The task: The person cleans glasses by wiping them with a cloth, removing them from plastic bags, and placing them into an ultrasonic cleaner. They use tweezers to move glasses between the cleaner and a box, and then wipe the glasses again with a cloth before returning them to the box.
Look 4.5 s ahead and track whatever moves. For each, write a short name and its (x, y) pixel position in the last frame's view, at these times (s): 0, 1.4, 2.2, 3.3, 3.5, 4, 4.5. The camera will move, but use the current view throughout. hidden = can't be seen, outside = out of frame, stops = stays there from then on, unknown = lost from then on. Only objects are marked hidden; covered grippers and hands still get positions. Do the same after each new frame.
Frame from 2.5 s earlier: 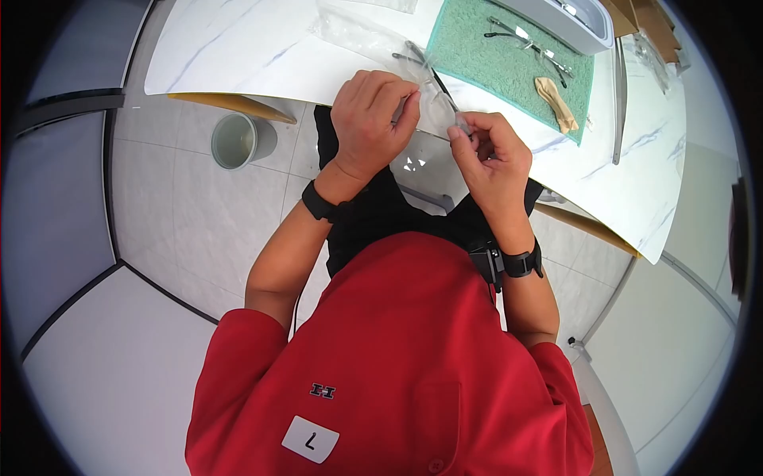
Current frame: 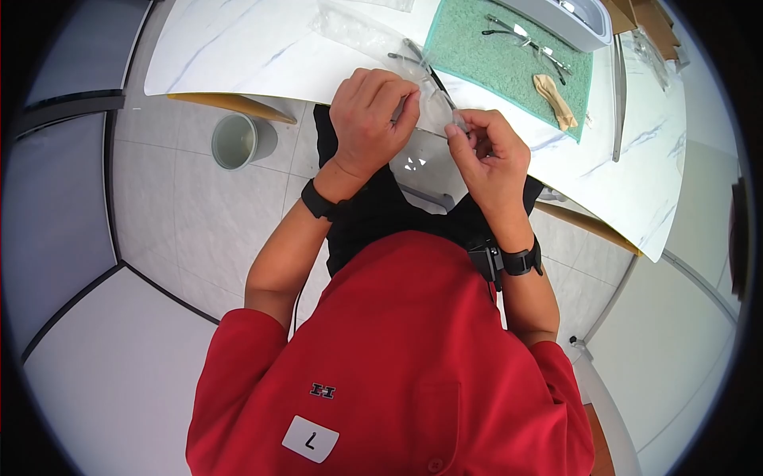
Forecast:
thin metal glasses with black temples: hidden (430, 85) (429, 84) (429, 81) (430, 79) (429, 81) (445, 79)

